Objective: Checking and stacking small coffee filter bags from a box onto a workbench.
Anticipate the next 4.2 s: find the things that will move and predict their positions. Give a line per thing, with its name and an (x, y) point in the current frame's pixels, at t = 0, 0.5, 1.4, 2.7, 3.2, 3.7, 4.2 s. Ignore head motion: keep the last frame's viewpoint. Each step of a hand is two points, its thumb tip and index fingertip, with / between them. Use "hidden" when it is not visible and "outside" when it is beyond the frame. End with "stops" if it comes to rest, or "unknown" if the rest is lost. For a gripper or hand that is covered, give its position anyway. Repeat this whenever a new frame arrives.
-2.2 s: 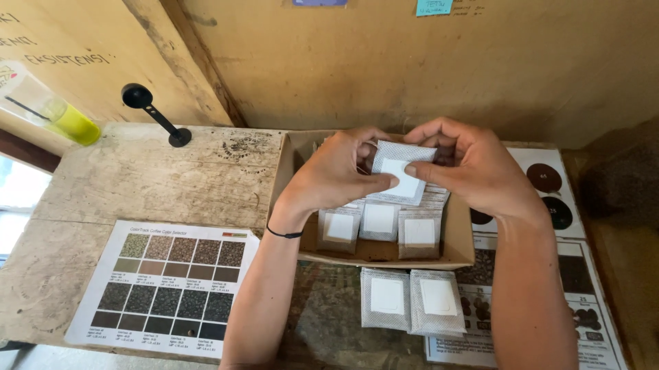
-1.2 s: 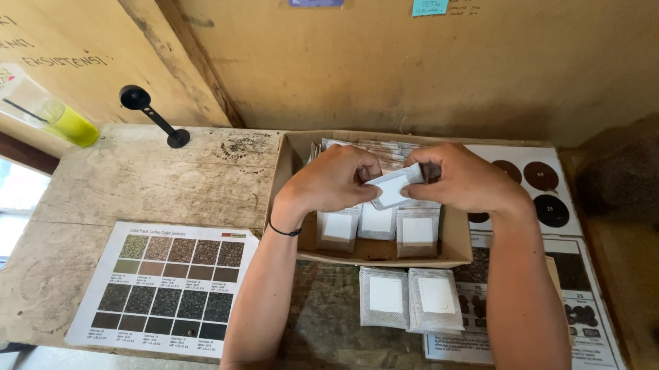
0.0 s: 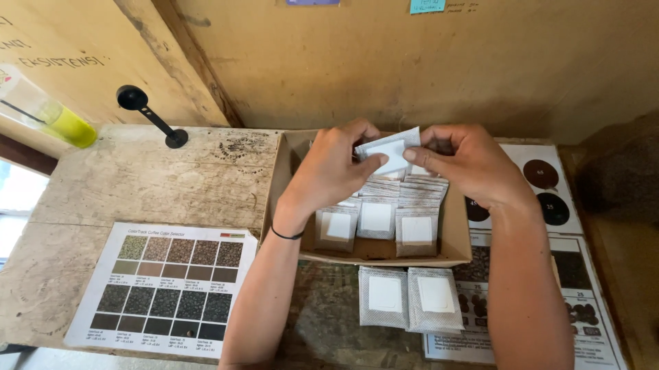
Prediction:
white coffee filter bag: (389, 153) (393, 169) (398, 171) (380, 268) (384, 295) stops
left hand: (379, 160)/(377, 146) (375, 169)/(373, 159) (382, 183)/(388, 164) (366, 286)/(357, 258) (374, 310)/(357, 294) (375, 306)/(362, 291) (388, 322)/(376, 295)
right hand: (404, 153)/(411, 157) (405, 139)/(412, 155) (403, 164)/(405, 158) (406, 282)/(400, 247) (406, 300)/(412, 280) (419, 300)/(422, 292) (426, 309)/(428, 295)

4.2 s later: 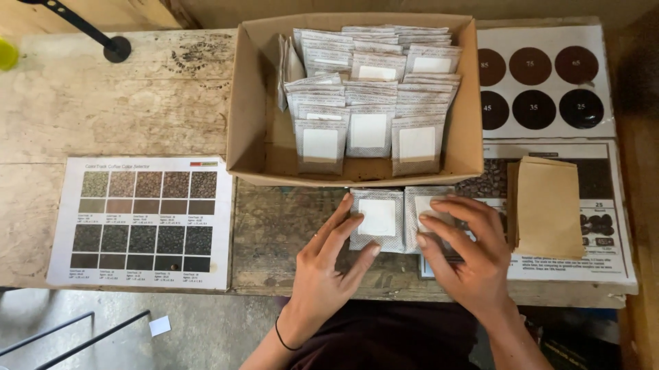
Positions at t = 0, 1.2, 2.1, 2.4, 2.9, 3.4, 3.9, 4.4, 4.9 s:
left hand: (376, 249)/(363, 220) (387, 250)/(382, 236) (390, 255)/(380, 242) (353, 196)/(350, 190) (366, 252)/(362, 243) (367, 247)/(365, 241) (368, 256)/(368, 238) (363, 247)/(367, 235) (364, 246)/(366, 234)
right hand: (420, 232)/(423, 218) (415, 238)/(418, 230) (439, 222)/(440, 220) (449, 192)/(449, 203) (400, 239)/(393, 233) (388, 261)/(388, 235) (388, 252)/(389, 234) (389, 255)/(389, 235) (386, 251)/(389, 230)

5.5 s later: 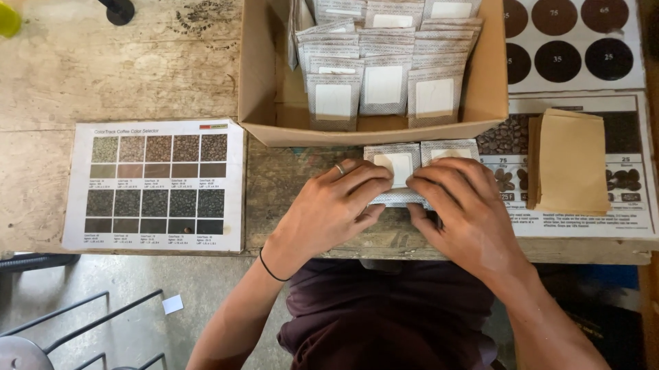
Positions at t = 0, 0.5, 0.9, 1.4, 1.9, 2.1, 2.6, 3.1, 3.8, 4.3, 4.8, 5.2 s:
left hand: (380, 199)/(387, 186) (378, 194)/(390, 184) (383, 211)/(393, 183) (376, 195)/(392, 183) (376, 196)/(392, 182) (394, 217)/(398, 190) (385, 207)/(395, 202) (381, 188)/(369, 190) (258, 44)/(275, 28) outside outside outside
right hand: (406, 203)/(409, 182) (401, 206)/(409, 180) (405, 198)/(409, 178) (401, 206)/(409, 180) (403, 201)/(407, 176) (404, 209)/(405, 186) (404, 210)/(409, 199) (391, 216)/(393, 205) (392, 63)/(390, 56) outside outside outside

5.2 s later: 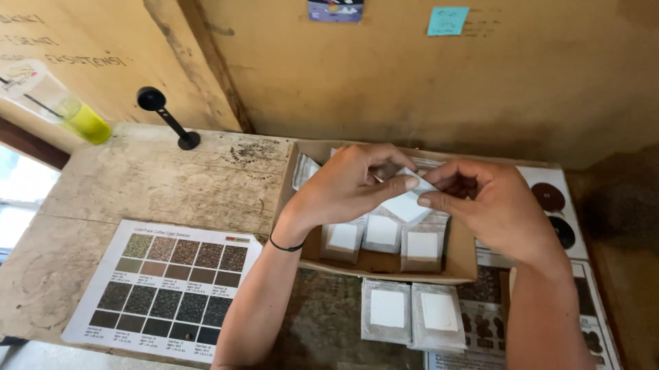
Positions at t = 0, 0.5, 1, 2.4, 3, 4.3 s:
left hand: (415, 182)/(414, 178) (420, 183)/(408, 196) (416, 181)/(410, 190) (411, 211)/(417, 180) (399, 200)/(405, 163) (401, 182)/(369, 186)
right hand: (420, 200)/(425, 188) (421, 197)/(425, 184) (423, 202)/(425, 184) (415, 206)/(412, 177) (423, 237)/(408, 188) (433, 189)/(426, 168)

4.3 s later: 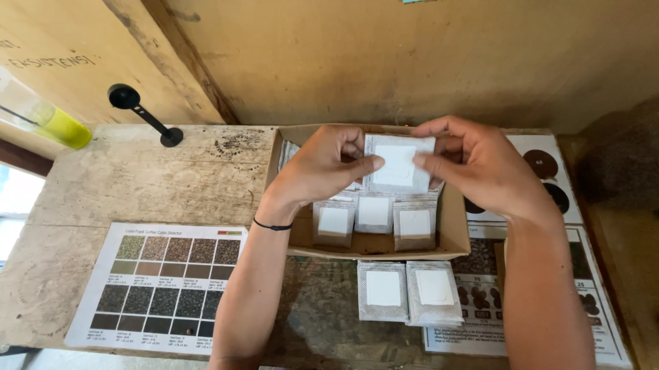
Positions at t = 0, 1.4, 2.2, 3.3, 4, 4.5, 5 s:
white coffee filter bag: (396, 164) (409, 194) (384, 286) stops
white coffee filter bag: (289, 154) (289, 154) (289, 154) (289, 154) (289, 154) (306, 165) hidden
left hand: (384, 159)/(351, 165) (401, 198)/(395, 165) (376, 296)/(363, 285) (386, 313)/(381, 295) (384, 316)/(383, 307) (291, 170)/(287, 166) (287, 167)/(290, 163)
right hand: (417, 163)/(410, 141) (415, 218)/(415, 186) (412, 315)/(412, 299) (401, 323)/(398, 307) (394, 315)/(393, 298) (362, 205)/(350, 196) (353, 176)/(339, 165)

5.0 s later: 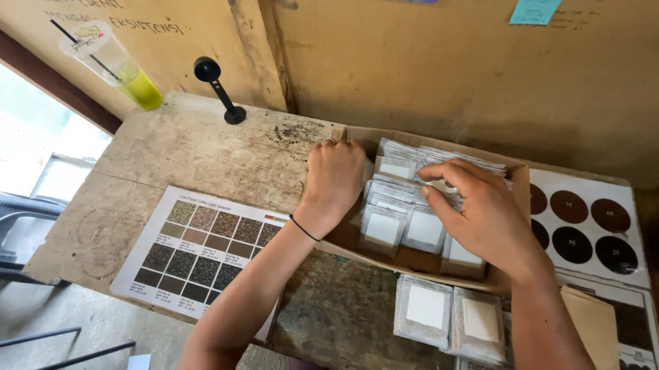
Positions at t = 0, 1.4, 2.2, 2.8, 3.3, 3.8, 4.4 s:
white coffee filter bag: hidden (428, 166) (482, 196) (479, 192) (484, 196) (487, 193) (488, 191)
left hand: (347, 167)/(350, 163) (416, 142)/(419, 138) (500, 176)/(481, 188) (500, 165)/(488, 183) (499, 167)/(476, 190) (494, 157)/(458, 182) (496, 156)/(467, 181)
right hand: (430, 191)/(416, 178) (435, 193)/(446, 160) (496, 181)/(497, 173) (501, 171)/(495, 180) (502, 174)/(496, 181) (493, 173)/(490, 179) (508, 162)/(502, 182)

